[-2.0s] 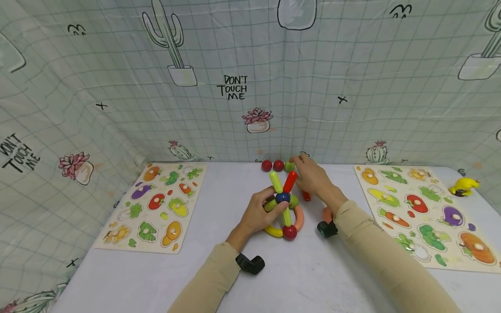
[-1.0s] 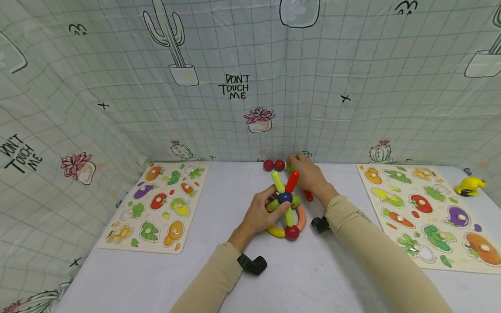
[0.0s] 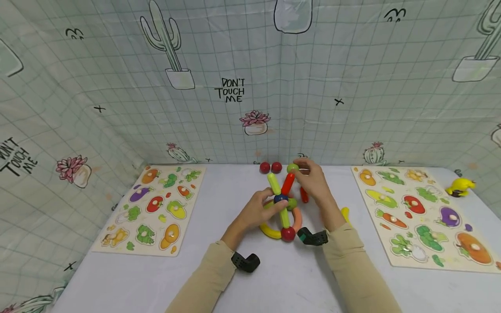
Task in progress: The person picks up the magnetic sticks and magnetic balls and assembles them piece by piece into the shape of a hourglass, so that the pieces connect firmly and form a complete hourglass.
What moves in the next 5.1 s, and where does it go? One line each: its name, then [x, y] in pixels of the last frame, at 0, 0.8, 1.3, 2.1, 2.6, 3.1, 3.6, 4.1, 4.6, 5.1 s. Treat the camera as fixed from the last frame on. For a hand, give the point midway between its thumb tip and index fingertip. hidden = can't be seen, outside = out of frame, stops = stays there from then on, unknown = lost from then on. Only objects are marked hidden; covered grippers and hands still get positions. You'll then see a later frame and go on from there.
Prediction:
green magnetic ball: [293, 170] [293, 157] [282, 158] [268, 166] [262, 168] stops
right hand: [294, 166] [294, 155] [284, 154] [270, 165] [290, 172] [286, 176] [286, 171] [292, 162] [290, 168] [285, 170]

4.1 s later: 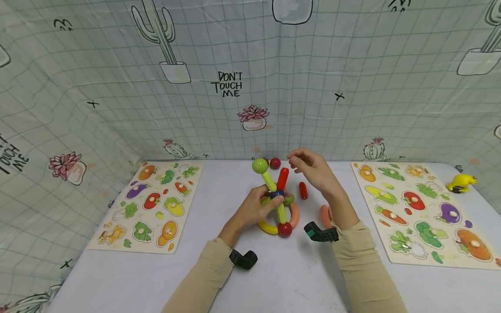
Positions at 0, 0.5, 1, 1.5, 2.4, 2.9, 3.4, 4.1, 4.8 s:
red magnetic ball: [275, 163] [275, 163] [275, 163] [275, 163] [276, 165] [277, 166] [280, 166] [286, 163] [290, 160]
right hand: [291, 158] [288, 164] [284, 166] [277, 165] [276, 166] [277, 165] [280, 164] [288, 159] [293, 156]

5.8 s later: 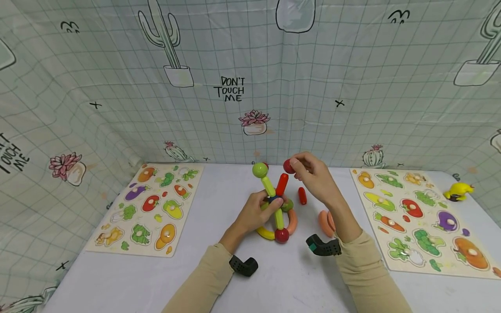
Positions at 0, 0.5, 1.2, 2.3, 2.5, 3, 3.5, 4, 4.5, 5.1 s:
pink curved magnetic stick: [323, 223] [323, 223] [323, 223] [323, 223] [323, 223] [323, 223] [323, 223] [325, 226] [321, 228] [314, 196]
right hand: [292, 162] [291, 163] [287, 162] [299, 164] [304, 172] [310, 199] [321, 216] [323, 219] [319, 223] [311, 196]

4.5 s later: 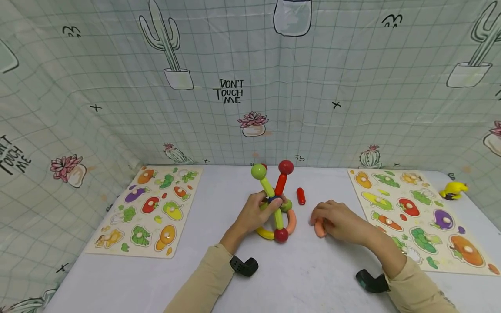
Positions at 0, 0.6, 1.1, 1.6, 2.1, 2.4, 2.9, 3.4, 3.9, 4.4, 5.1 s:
pink curved magnetic stick: [319, 228] [313, 196] [302, 157] [285, 140] [275, 144] [273, 148] [272, 151] [267, 157] [269, 161] [272, 163] [273, 165]
right hand: [318, 223] [309, 196] [299, 155] [283, 140] [273, 142] [271, 145] [269, 151] [264, 157] [265, 161] [269, 164] [271, 164]

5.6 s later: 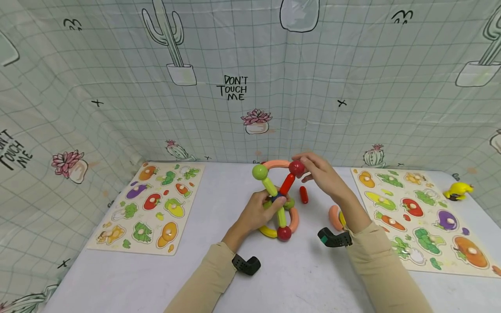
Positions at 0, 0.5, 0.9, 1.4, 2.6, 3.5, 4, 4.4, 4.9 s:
short red magnetic stick: [304, 195] [304, 195] [303, 193] [305, 196] [306, 192] [291, 191] [287, 192] stops
right hand: [298, 158] [303, 184] [301, 191] [304, 192] [308, 191] [293, 192] [288, 193] stops

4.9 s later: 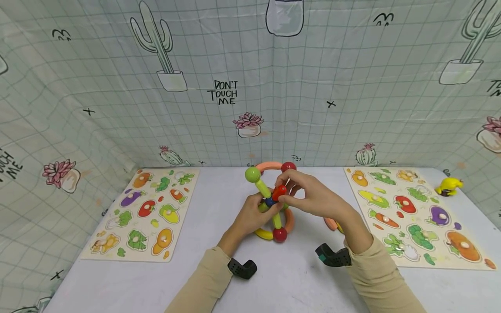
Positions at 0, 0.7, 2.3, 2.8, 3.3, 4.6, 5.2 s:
red magnetic ball: hidden hidden hidden [265, 173] [268, 175] [302, 172] [302, 171]
right hand: [280, 194] [300, 164] unknown

